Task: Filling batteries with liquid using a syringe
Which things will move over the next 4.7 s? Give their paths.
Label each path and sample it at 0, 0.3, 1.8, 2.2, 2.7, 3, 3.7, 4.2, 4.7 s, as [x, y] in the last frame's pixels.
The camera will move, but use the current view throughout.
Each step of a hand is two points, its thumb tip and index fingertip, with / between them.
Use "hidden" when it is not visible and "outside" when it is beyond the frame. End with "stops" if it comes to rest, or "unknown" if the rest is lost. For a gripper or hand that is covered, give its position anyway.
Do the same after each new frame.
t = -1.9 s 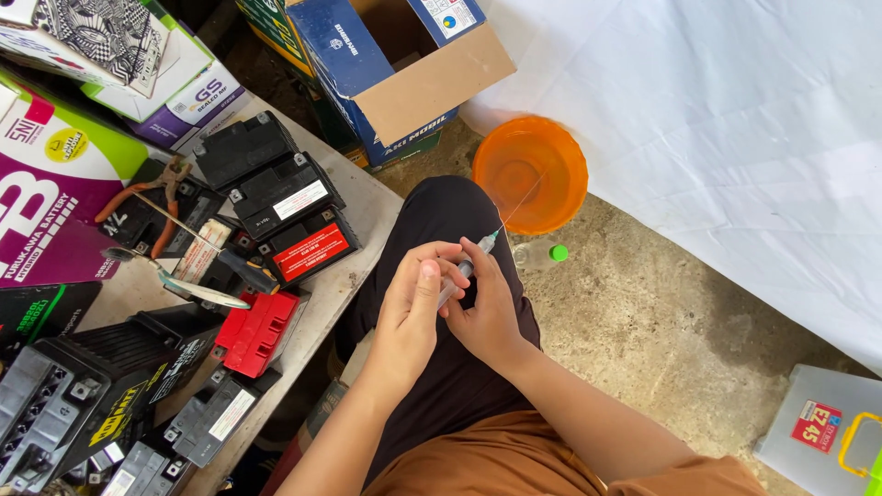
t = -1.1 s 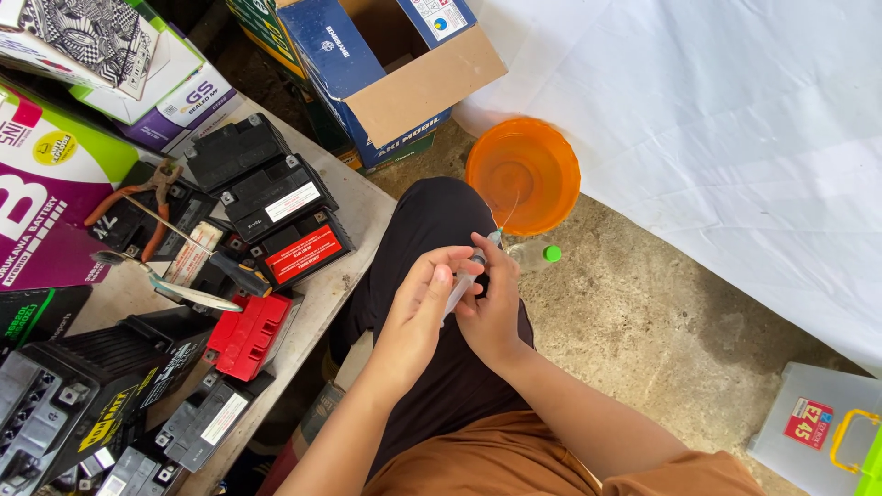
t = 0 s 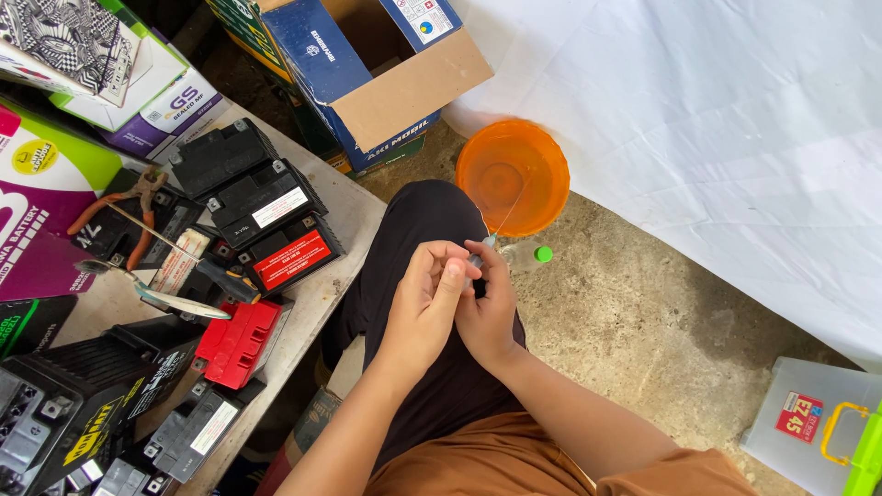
clear plastic syringe with needle: [473, 263] [471, 269] [485, 249] [475, 257] [355, 364] [242, 385] outside outside outside
left hand: [457, 261]/[465, 257] [443, 293]/[460, 238] [471, 269]/[438, 258] [460, 285]/[435, 266] [353, 408]/[328, 365] outside/[119, 469] outside outside outside
right hand: [460, 272]/[464, 241] [471, 263]/[475, 233] [471, 259]/[481, 225] [457, 265]/[466, 229] [349, 366]/[339, 323] [240, 409]/[205, 369] outside outside outside

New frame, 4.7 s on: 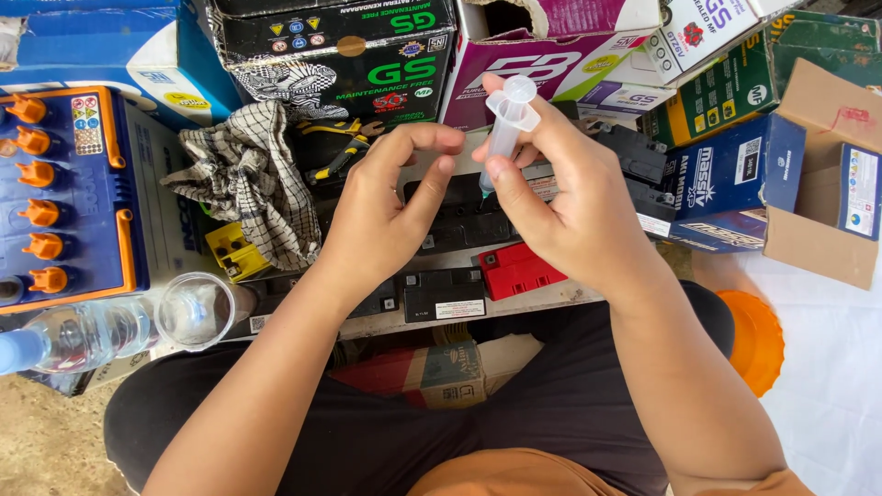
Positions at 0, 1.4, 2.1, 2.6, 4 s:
clear plastic syringe with needle: [504, 134] [534, 172] [515, 164] [517, 162] [490, 152]
left hand: [447, 169]/[454, 142] [475, 187]/[493, 160] [492, 197]/[507, 168] [494, 194]/[508, 169] [479, 187]/[496, 158]
right hand: [490, 168]/[487, 82] [517, 197]/[529, 149] [535, 151]/[526, 106] [535, 147]/[533, 114] [489, 130]/[488, 95]

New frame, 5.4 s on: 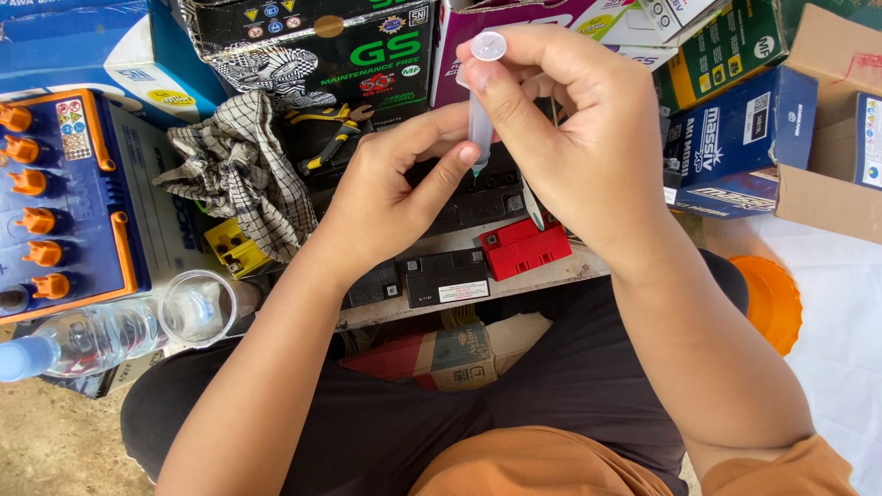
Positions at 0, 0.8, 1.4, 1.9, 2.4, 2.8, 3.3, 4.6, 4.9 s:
clear plastic syringe with needle: [480, 116] [473, 135] [484, 148] [485, 149] [492, 141] [502, 135] [506, 131] [529, 142] [531, 143]
left hand: [473, 157]/[488, 118] [467, 170]/[477, 137] [471, 183]/[483, 159] [471, 186]/[485, 155] [477, 181]/[494, 152] [484, 180]/[501, 153] [485, 178]/[503, 151] [489, 182]/[511, 150] [492, 182]/[511, 153]
right hand: [471, 82]/[474, 48] [465, 117]/[461, 86] [481, 144]/[480, 119] [487, 145]/[478, 122] [492, 125]/[489, 96] [509, 107]/[511, 81] [523, 94]/[523, 72] [557, 120]/[566, 93] [562, 117]/[570, 92]

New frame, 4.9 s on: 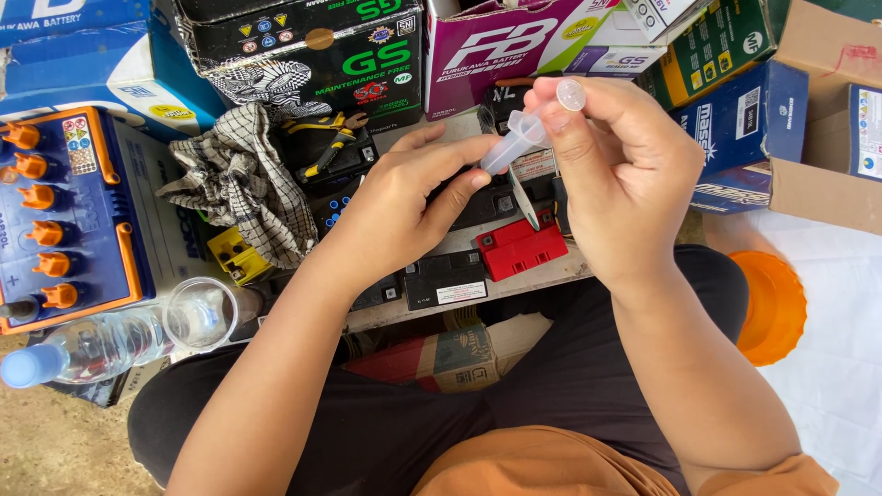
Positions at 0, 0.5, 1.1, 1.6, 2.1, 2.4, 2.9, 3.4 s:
clear plastic syringe with needle: [517, 141] [517, 140] [458, 113] [451, 118] [428, 138] [452, 141] [465, 137] [466, 143]
left hand: [481, 180]/[498, 151] [484, 182]/[500, 151] [457, 169]/[473, 130] [450, 170]/[461, 133] [441, 188]/[448, 151] [450, 183]/[460, 156] [457, 181]/[469, 144] [457, 188]/[464, 160]
right hand: [544, 114]/[551, 89] [543, 104]/[550, 82] [452, 65]/[446, 34] [434, 71]/[431, 38] [410, 122]/[401, 90] [442, 112]/[437, 82] [460, 111]/[454, 73] [461, 118]/[454, 87]

